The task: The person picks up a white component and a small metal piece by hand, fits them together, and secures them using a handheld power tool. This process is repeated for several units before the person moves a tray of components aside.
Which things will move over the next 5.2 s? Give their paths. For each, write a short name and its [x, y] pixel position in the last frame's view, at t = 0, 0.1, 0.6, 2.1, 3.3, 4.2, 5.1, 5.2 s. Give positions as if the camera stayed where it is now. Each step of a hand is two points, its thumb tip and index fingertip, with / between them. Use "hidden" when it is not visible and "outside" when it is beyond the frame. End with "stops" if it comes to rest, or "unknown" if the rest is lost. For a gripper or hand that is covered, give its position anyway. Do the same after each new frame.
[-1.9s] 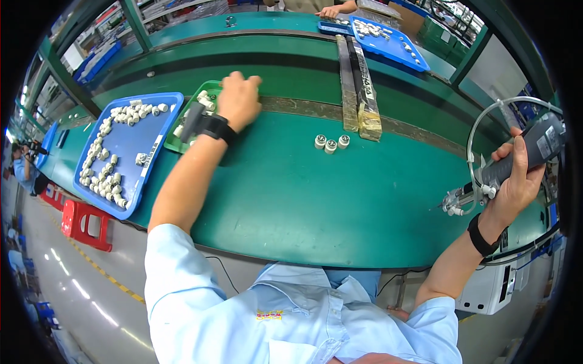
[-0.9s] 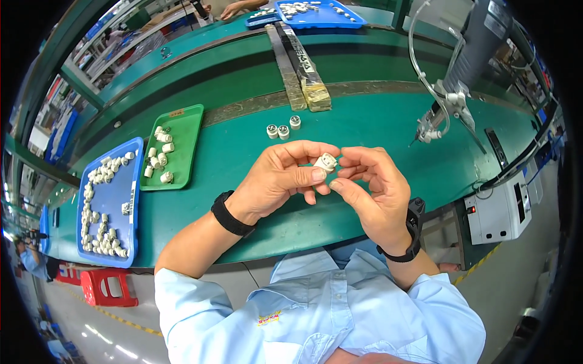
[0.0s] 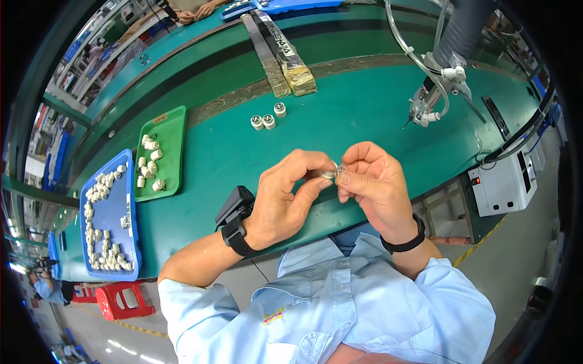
gray electric screwdriver: [451, 50] [451, 50] [451, 50] [451, 50] [436, 42] [398, 85] [397, 74] [431, 60]
white cylindrical socket: [328, 174] [331, 178] [333, 187] [334, 197] [320, 185] [327, 181] stops
left hand: [326, 182]/[328, 165] [329, 187]/[332, 171] [337, 195]/[335, 181] [338, 209]/[332, 185] [315, 192]/[314, 187] [324, 192]/[321, 189] stops
right hand: [344, 174]/[342, 156] [349, 175]/[342, 162] [347, 190]/[344, 181] [348, 199]/[343, 191] unknown

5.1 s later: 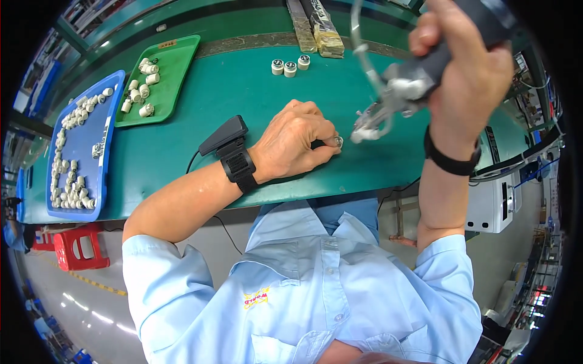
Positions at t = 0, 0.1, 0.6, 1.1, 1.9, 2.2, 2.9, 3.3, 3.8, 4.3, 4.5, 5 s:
gray electric screwdriver: [435, 66] [467, 67] [434, 69] [438, 72] [433, 64] [430, 64] [416, 69] [408, 69] [419, 56] [488, 63] [494, 68] [505, 65]
white cylindrical socket: [337, 141] [339, 141] [337, 142] [336, 141] [333, 144] [332, 144] [332, 146] [330, 150] [330, 141] [300, 69] stops
white cylindrical socket: [161, 27] [161, 27] [161, 27] [161, 27] [161, 27] [161, 27] [161, 27] [161, 27] [161, 27] [161, 27] [161, 27] outside
left hand: [331, 150]/[330, 146] [333, 150]/[330, 147] [333, 149]/[333, 128] [333, 146]/[335, 130] [328, 144]/[330, 137] [317, 141]/[329, 135] [304, 138]/[324, 123] [324, 150]/[330, 133] [324, 146]/[330, 132] [300, 77]/[301, 60] [288, 42]/[287, 25] [257, 12]/[242, 9]

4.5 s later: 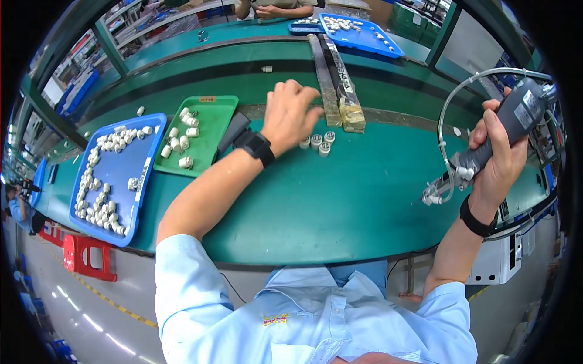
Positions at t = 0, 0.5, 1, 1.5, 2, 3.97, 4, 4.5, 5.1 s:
gray electric screwdriver: [492, 146] [503, 139] [501, 130] [501, 130] [501, 130] [501, 130] [501, 130] [501, 130] [490, 127]
white cylindrical socket: [267, 69] [285, 70] [296, 71] [372, 183] [387, 216] [368, 227] [368, 227] [368, 221] [355, 220]
left hand: [317, 114]/[317, 98] [290, 74]/[276, 70] [297, 79]/[293, 69] [347, 196]/[353, 167] [352, 219]/[360, 198] [354, 245]/[352, 222] [354, 245]/[352, 223] [350, 233]/[344, 223] [340, 221]/[332, 219]
right hand: [491, 113]/[501, 88] [507, 131]/[516, 110] [531, 163]/[544, 155] [369, 205]/[378, 188] [371, 212]/[375, 208] [365, 236]/[362, 229] [364, 236]/[362, 229] [375, 224]/[383, 216] [533, 96]/[517, 77]

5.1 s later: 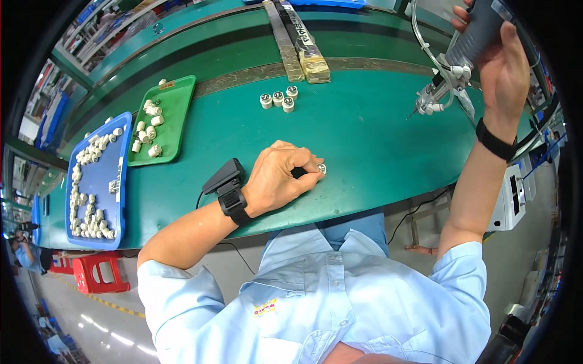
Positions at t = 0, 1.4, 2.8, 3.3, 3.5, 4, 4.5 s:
gray electric screwdriver: [465, 50] [379, 98] [372, 90] [385, 83] [383, 83] [370, 79] [374, 84]
left hand: [317, 176]/[308, 176] [318, 175]/[311, 174] [320, 177]/[314, 152] [321, 173]/[320, 156] [318, 173]/[316, 165] [317, 170]/[309, 166] [303, 171]/[315, 162]

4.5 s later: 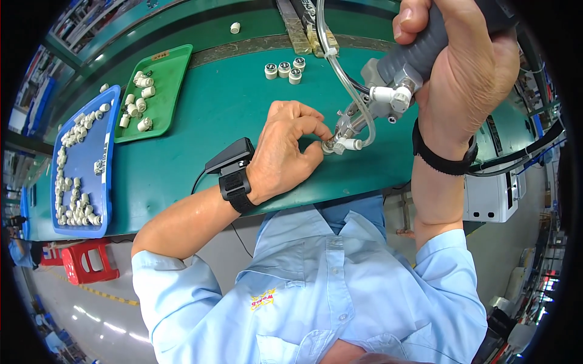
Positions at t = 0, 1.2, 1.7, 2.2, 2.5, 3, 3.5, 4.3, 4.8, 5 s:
gray electric screwdriver: [412, 59] [383, 67] [473, 52] [484, 56] [487, 60] [485, 61] [487, 69] [487, 72] [486, 66] [492, 65]
white cylindrical socket: [328, 146] [329, 150] [324, 133] [298, 66] hidden hidden hidden hidden hidden hidden
left hand: [310, 147]/[324, 138] [324, 154]/[323, 138] [321, 141]/[318, 124] [303, 74]/[294, 58] [290, 60]/[279, 53] [115, 80]/[106, 78] [277, 32]/[273, 25] [217, 28]/[205, 26] [170, 46]/[155, 50] [173, 48]/[163, 51]

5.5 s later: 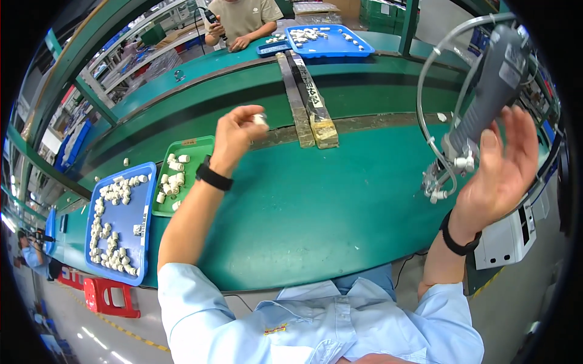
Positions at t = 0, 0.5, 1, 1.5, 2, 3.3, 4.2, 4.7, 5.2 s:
gray electric screwdriver: [478, 114] [478, 114] [478, 114] [478, 114] [478, 114] [478, 114] [478, 114] [459, 119] [391, 157]
white cylindrical socket: [260, 119] [346, 208] [356, 217] [359, 231] [355, 234] [352, 241] [343, 221] [337, 221] [334, 219]
left hand: [265, 127]/[259, 110] [340, 216]/[341, 188] [352, 232]/[355, 208] [356, 239]/[357, 223] [356, 243]/[352, 228] [356, 251]/[351, 232] [339, 227]/[335, 222] [337, 221]/[332, 220] [335, 222]/[329, 222]
right hand: [493, 131]/[522, 120] [342, 224]/[351, 196] [363, 222]/[366, 216] [368, 229]/[373, 226] [364, 239]/[364, 232] [365, 242]/[362, 237] [460, 193]/[470, 183] [489, 53]/[466, 23] [386, 79]/[385, 79]

